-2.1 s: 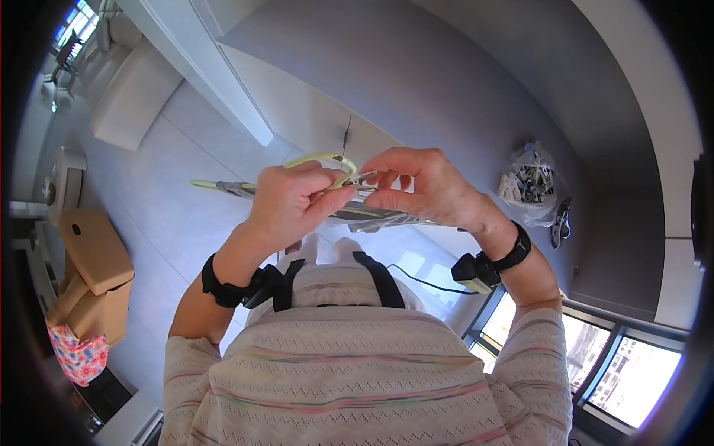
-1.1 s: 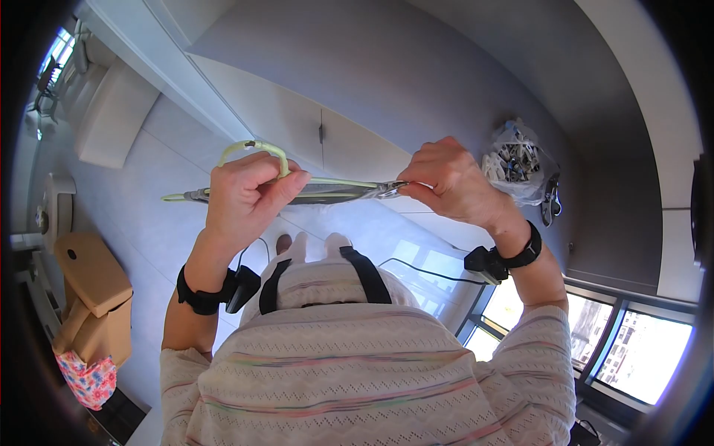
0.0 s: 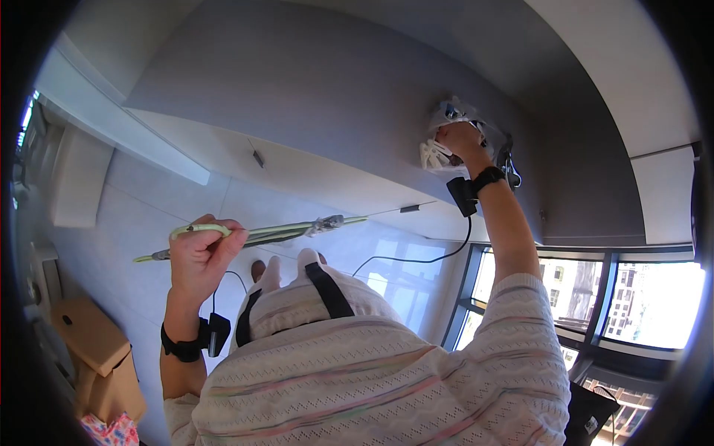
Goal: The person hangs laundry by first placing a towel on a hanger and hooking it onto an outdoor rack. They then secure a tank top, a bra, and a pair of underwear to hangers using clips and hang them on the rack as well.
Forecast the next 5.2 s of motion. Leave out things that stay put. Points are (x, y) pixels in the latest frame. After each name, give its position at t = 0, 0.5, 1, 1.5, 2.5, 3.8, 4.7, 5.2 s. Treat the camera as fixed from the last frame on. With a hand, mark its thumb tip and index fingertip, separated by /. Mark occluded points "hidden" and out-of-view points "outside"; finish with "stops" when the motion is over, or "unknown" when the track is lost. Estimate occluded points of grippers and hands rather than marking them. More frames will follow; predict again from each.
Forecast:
light green clothes hanger: (248, 234) (245, 250) (203, 284) (180, 292) (168, 317) (159, 431) outside outside
gray tank top: (271, 236) (274, 245) (181, 284) (164, 295) (161, 329) (182, 437) outside outside
metal clothes clip: (331, 221) (321, 241) hidden hidden (207, 363) (156, 429) (147, 444) outside
metal clothes clip: hidden (454, 144) (160, 234) (126, 289) (151, 306) (166, 444) outside outside
left hand: (242, 234)/(230, 242) (262, 252)/(259, 246) (247, 316)/(243, 307) (209, 338)/(205, 329) (195, 345)/(195, 343) (176, 444)/(171, 443) outside outside
right hand: (438, 136)/(447, 139) (451, 136)/(453, 126) (157, 226)/(155, 217) (122, 283)/(124, 279) (125, 309)/(117, 296) (143, 432)/(149, 426) outside outside

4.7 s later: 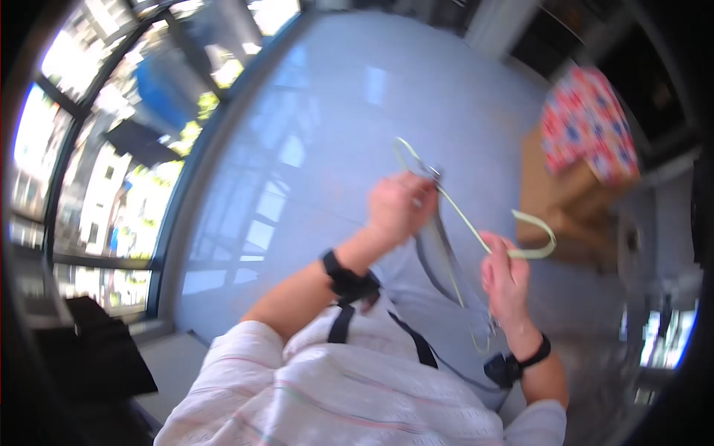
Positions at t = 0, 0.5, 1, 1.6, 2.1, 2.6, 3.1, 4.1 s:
light green clothes hanger: (465, 243) (395, 137) (332, 71) (351, 17) outside outside (205, 24) (111, 60)
gray tank top: (430, 290) (369, 191) (313, 112) (347, 34) outside (290, 26) (227, 66) (129, 88)
metal clothes clip: (491, 326) (448, 219) (383, 105) hidden hidden hidden hidden hidden
metal clothes clip: (435, 175) (351, 89) (295, 50) (309, 13) outside (262, 3) (173, 53) (87, 85)
left hand: (428, 194)/(429, 187) (358, 107)/(352, 108) (302, 63)/(298, 63) (313, 23)/(312, 22) (302, 24)/(294, 20) (296, 67)/(287, 66) (234, 114)/(223, 112) (162, 107)/(154, 103)
right hand: (497, 243)/(479, 241) (421, 122)/(408, 132) (345, 54)/(341, 66) (357, 9)/(357, 14) outside outside (213, 10)/(212, 15) (112, 51)/(113, 55)

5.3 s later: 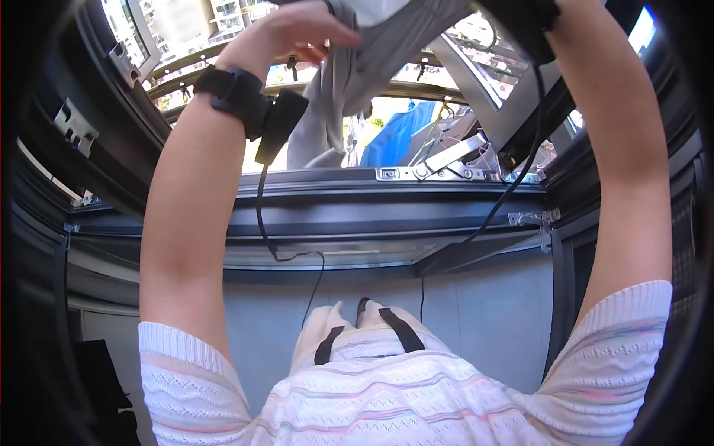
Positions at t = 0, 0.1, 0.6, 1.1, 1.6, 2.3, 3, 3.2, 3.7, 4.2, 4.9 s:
light green clothes hanger: hidden hidden (349, 95) (368, 123) (383, 130) (377, 146) (348, 156) (351, 163) (342, 145) (345, 148) (326, 133)
gray tank top: hidden hidden (339, 128) (362, 150) (383, 152) (375, 162) (341, 172) (343, 177) (336, 163) (338, 167) (318, 142)

